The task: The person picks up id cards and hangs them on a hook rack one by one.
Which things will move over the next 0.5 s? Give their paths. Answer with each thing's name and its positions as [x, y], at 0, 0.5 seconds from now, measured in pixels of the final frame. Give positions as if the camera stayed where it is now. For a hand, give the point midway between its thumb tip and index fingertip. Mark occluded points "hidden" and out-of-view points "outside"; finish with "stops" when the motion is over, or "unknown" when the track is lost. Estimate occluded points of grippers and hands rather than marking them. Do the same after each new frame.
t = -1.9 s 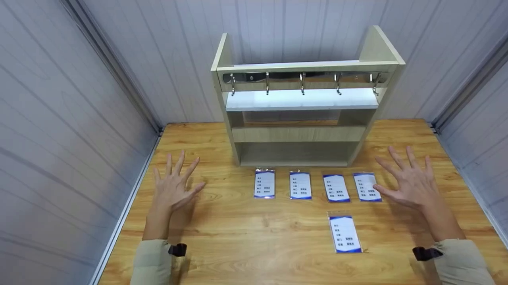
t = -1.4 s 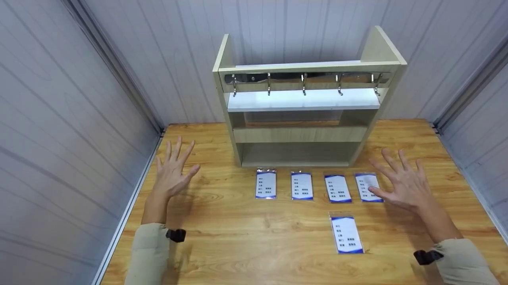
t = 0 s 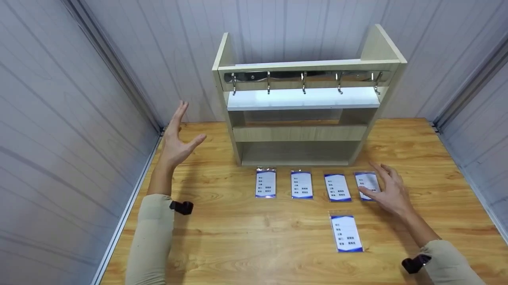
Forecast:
left hand: [194, 118] [204, 108]

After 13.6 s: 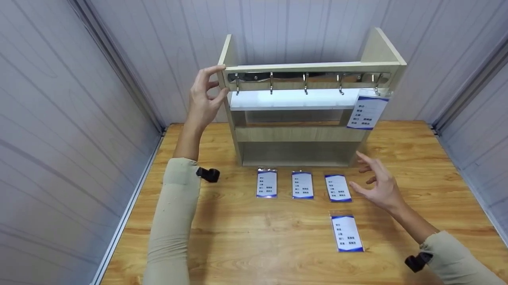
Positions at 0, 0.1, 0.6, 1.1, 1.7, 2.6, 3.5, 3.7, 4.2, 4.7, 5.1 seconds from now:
blue and white ID card: [346, 233] [346, 233] [346, 233] [346, 233] [346, 233] [345, 230] [337, 216] [337, 215] [336, 216] [336, 213] [336, 207]
right hand: [351, 169] [347, 174] [345, 192] [342, 204] [336, 211] [334, 215] [331, 210] [330, 211] [330, 212] [330, 208] [331, 202]

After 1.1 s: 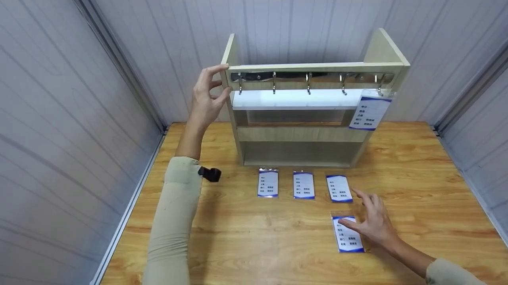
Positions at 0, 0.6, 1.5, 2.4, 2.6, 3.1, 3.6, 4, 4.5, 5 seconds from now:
blue and white ID card: [348, 234] [348, 234] [346, 230] [338, 216] [338, 215] [337, 216] [337, 213] [338, 207] [337, 196] [338, 186]
right hand: [343, 204] [337, 211] [335, 215] [333, 210] [331, 211] [331, 212] [331, 208] [333, 202] [332, 189] [333, 180]

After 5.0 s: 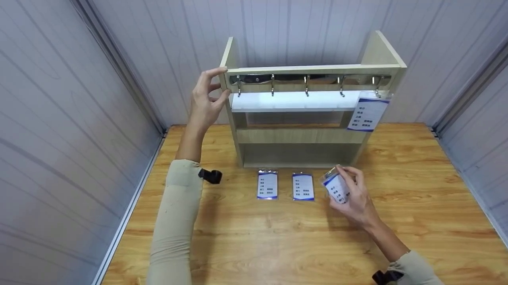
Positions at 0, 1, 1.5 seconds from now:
blue and white ID card: [337, 187] [343, 164] [349, 153]
right hand: [333, 181] [338, 157] [344, 144]

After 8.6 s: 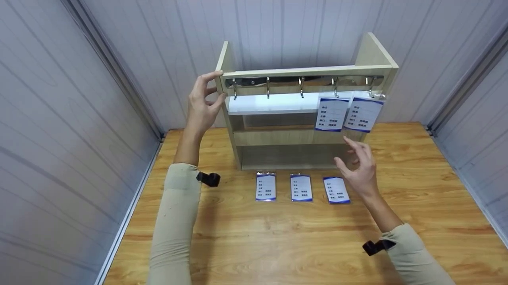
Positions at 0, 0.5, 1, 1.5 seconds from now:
right hand: [337, 147] [339, 159] [334, 168] [327, 176]

